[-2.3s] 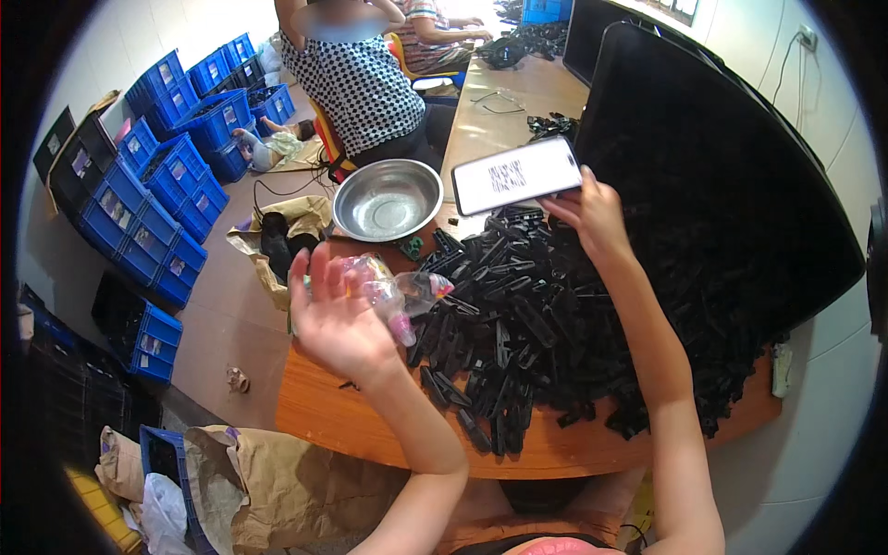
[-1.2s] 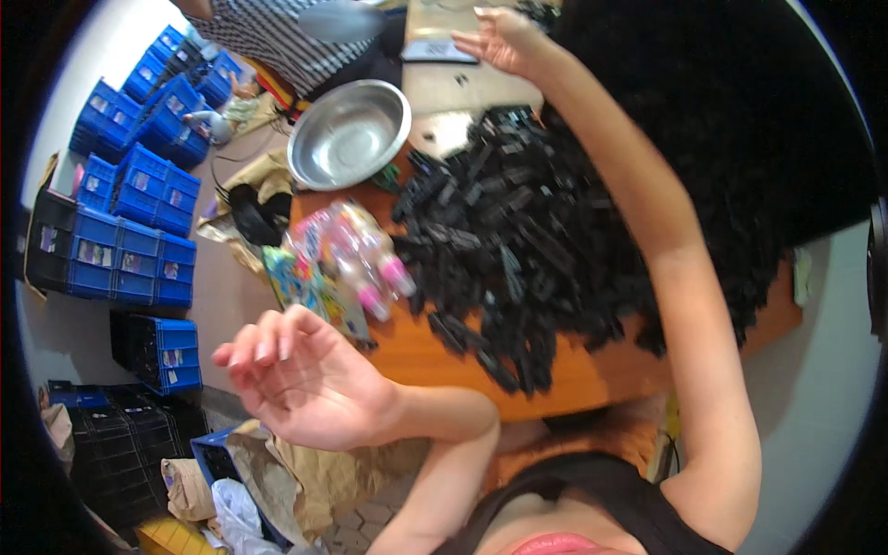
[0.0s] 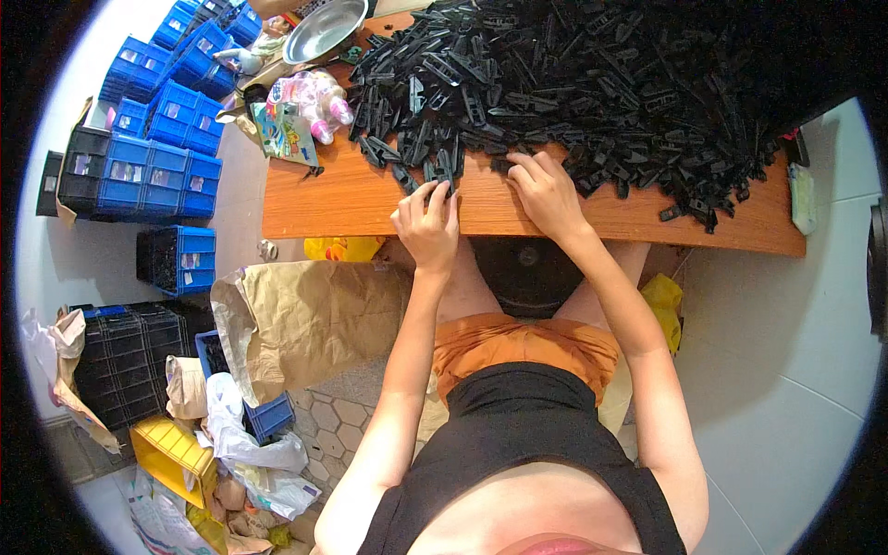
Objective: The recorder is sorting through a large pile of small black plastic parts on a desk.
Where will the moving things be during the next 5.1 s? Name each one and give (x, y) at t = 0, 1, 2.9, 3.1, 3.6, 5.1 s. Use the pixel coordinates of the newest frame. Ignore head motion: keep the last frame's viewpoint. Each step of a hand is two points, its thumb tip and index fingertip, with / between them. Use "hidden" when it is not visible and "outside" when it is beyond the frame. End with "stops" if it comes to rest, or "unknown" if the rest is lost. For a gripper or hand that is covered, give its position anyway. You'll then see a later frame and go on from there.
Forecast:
long black plastic clip body: (441, 187) (498, 186) (506, 216) (507, 247) hidden hidden
small black plastic clip piece: (501, 165) (535, 176) (524, 219) (524, 247) hidden hidden
long black plastic clip body: hidden (465, 162) (465, 162) (465, 162) (482, 181) (510, 221)
small black plastic clip piece: hidden hidden (532, 158) (532, 158) (524, 162) (529, 222)
left hand: (451, 195)/(442, 185) (486, 209)/(484, 198) (499, 229)/(505, 208) (480, 209)/(486, 186) (482, 214)/(498, 193) (505, 227)/(506, 211)
right hand: (513, 181)/(516, 173) (538, 183)/(539, 168) (530, 231)/(522, 212) (535, 250)/(525, 231) (534, 176)/(533, 162) (524, 234)/(527, 213)

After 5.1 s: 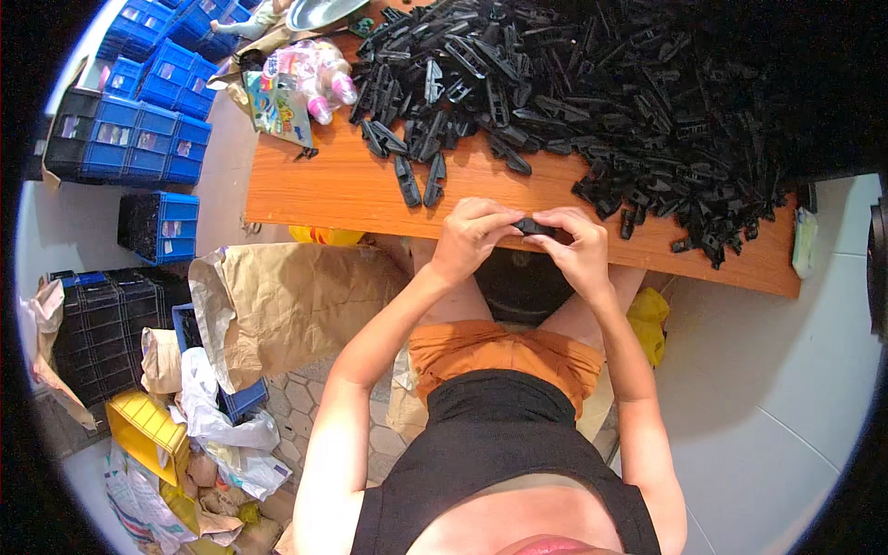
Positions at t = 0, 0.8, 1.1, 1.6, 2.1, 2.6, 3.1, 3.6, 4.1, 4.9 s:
long black plastic clip body: (434, 180) (472, 201) (483, 198) (496, 210) (493, 208) hidden hidden hidden hidden hidden
small black plastic clip piece: hidden (625, 228) (633, 213) (526, 210) (517, 212) hidden hidden hidden hidden hidden
long black plastic clip body: (407, 180) (407, 180) (407, 180) (407, 180) (407, 180) (427, 197) (538, 225) (539, 217) (527, 219) hidden
small black plastic clip piece: hidden hidden hidden hidden hidden (603, 200) (571, 190) (580, 176) (558, 224) hidden
left hand: (514, 230)/(516, 214) (485, 211)/(476, 193) (468, 207)/(483, 176) (483, 215)/(488, 193) (493, 215)/(494, 174) (412, 205)/(426, 183) (519, 231)/(531, 216) (518, 225)/(526, 205) (517, 228)/(526, 195) (494, 181)/(493, 167)
right hand: (533, 240)/(538, 219) (621, 234)/(637, 227) (639, 222)/(646, 209) (524, 218)/(527, 197) (521, 221)/(522, 200) (594, 214)/(606, 198) (563, 196)/(574, 182) (567, 184)/(574, 163) (550, 235)/(556, 210) (570, 202)/(576, 180)

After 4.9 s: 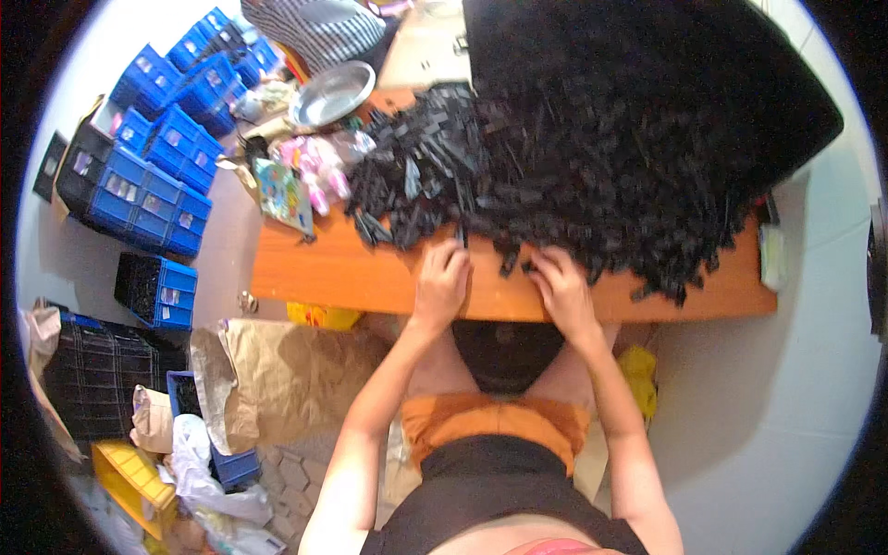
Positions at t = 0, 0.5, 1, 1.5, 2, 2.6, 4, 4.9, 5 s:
long black plastic clip body: (461, 236) (456, 270) (483, 289) (476, 290) (483, 299) hidden hidden hidden hidden
small black plastic clip piece: (530, 265) (545, 267) (513, 287) (502, 289) (503, 297) hidden hidden hidden hidden
long black plastic clip body: hidden hidden hidden hidden hidden (456, 225) (481, 293) hidden hidden
small black plastic clip piece: hidden (509, 262) (509, 262) (509, 262) (509, 262) (503, 266) (500, 294) hidden hidden
left hand: (467, 264)/(465, 252) (453, 293)/(461, 275) (470, 300)/(470, 277) (467, 298)/(465, 272) (470, 276)/(474, 254) (462, 254)/(461, 240) (474, 300)/(474, 286) (470, 294)/(462, 274) (479, 294)/(473, 274)
right hand: (535, 275)/(538, 255) (539, 278)/(544, 260) (512, 295)/(514, 269) (508, 300)/(508, 278) (505, 307)/(504, 287) (505, 273)/(505, 253) (496, 306)/(498, 287) (523, 264)/(523, 249) (526, 266)/(525, 250)

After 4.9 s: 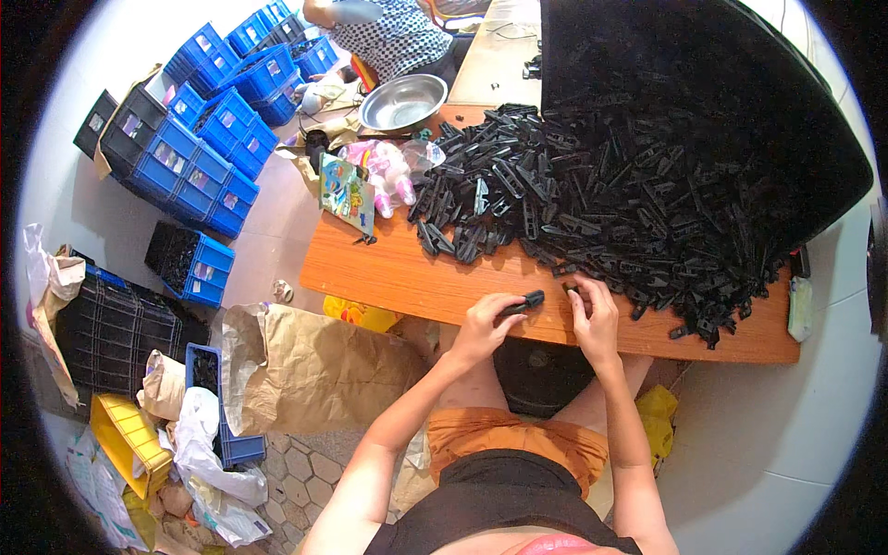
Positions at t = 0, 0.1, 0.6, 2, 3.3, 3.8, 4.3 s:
long black plastic clip body: (523, 304) (537, 307) (541, 308) (536, 311) (534, 314) (531, 313) (527, 313)
small black plastic clip piece: (570, 289) (573, 293) (561, 304) (555, 316) (553, 315) (550, 314) (546, 314)
left hand: (521, 317)/(517, 296) (529, 317)/(527, 298) (530, 315)/(530, 298) (425, 410)/(428, 411) (451, 422)/(458, 424) (448, 431)/(453, 432) (422, 402)/(428, 399)
right hand: (574, 295)/(577, 280) (577, 297)/(578, 282) (564, 313)/(568, 293) (548, 325)/(552, 306) (544, 323)/(548, 305) stops

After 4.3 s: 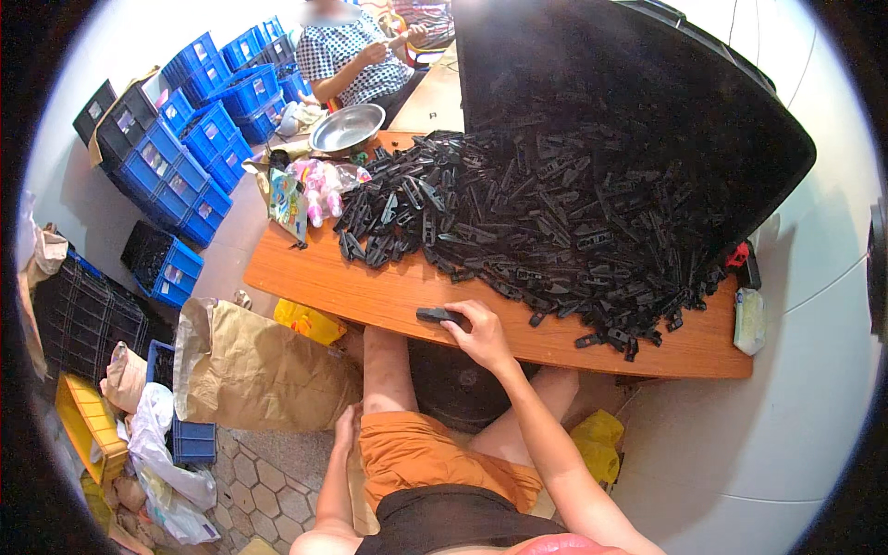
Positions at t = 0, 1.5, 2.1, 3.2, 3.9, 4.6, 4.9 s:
long black plastic clip body: hidden hidden hidden (389, 271) (436, 308) (436, 317) (440, 317)
small black plastic clip piece: hidden hidden hidden (473, 275) (495, 297) (461, 320) (460, 321)
left hand: (355, 407)/(363, 407) (371, 481)/(370, 479) (327, 420)/(323, 418) (386, 291)/(378, 271) (427, 328)/(424, 313) (432, 324)/(437, 297) (433, 324)/(440, 300)
right hand: (448, 323)/(451, 306) (446, 325)/(447, 309) (445, 327)/(447, 311) (470, 289)/(475, 272) (486, 305)/(494, 285) (460, 328)/(462, 305) (462, 332)/(464, 307)

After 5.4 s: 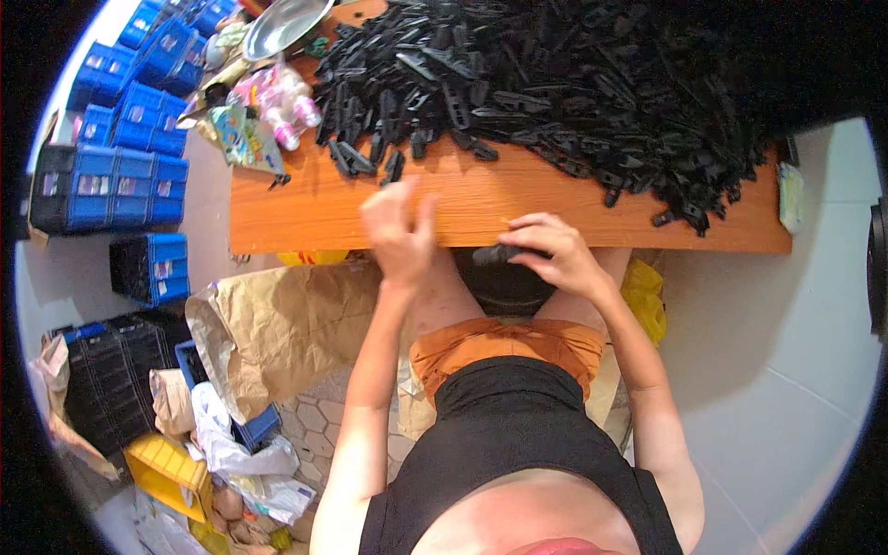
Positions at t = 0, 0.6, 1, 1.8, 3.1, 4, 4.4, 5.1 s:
long black plastic clip body: (393, 169) (464, 203) (512, 211) (525, 223) hidden hidden hidden hidden
small black plastic clip piece: hidden (606, 199) (575, 189) (547, 228) hidden hidden hidden hidden
long black plastic clip body: (475, 146) (475, 146) (475, 146) (475, 146) (475, 148) (490, 205) (492, 208) hidden
small black plastic clip piece: hidden hidden (553, 189) (553, 189) (553, 189) (519, 209) (513, 211) hidden
left hand: (432, 202)/(415, 181) (474, 234)/(474, 199) (490, 219)/(502, 194) (503, 230)/(510, 211) (457, 162)/(471, 137) (476, 215)/(483, 189) (483, 217)/(488, 189) (422, 163)/(419, 156)
right hand: (515, 258)/(502, 234) (601, 205)/(616, 191) (577, 200)/(580, 181) (553, 238)/(555, 218) (543, 226)/(556, 210) (525, 219)/(522, 195) (512, 226)/(508, 201) (561, 183)/(559, 159)

